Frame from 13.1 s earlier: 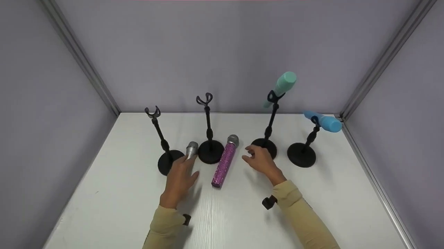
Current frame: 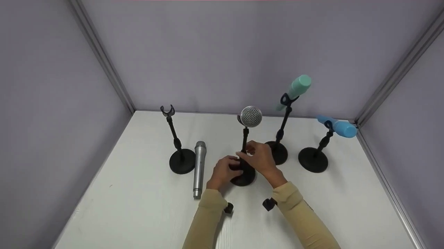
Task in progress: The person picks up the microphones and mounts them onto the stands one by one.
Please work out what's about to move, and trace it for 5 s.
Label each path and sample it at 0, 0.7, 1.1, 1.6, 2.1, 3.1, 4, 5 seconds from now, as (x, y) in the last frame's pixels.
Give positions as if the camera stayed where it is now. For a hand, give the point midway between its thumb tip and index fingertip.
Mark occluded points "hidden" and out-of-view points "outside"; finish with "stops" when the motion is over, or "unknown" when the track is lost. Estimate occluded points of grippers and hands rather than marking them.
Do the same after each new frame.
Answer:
pink glitter microphone: (247, 117) (247, 117) (247, 118) (248, 118) (247, 117) (244, 136) stops

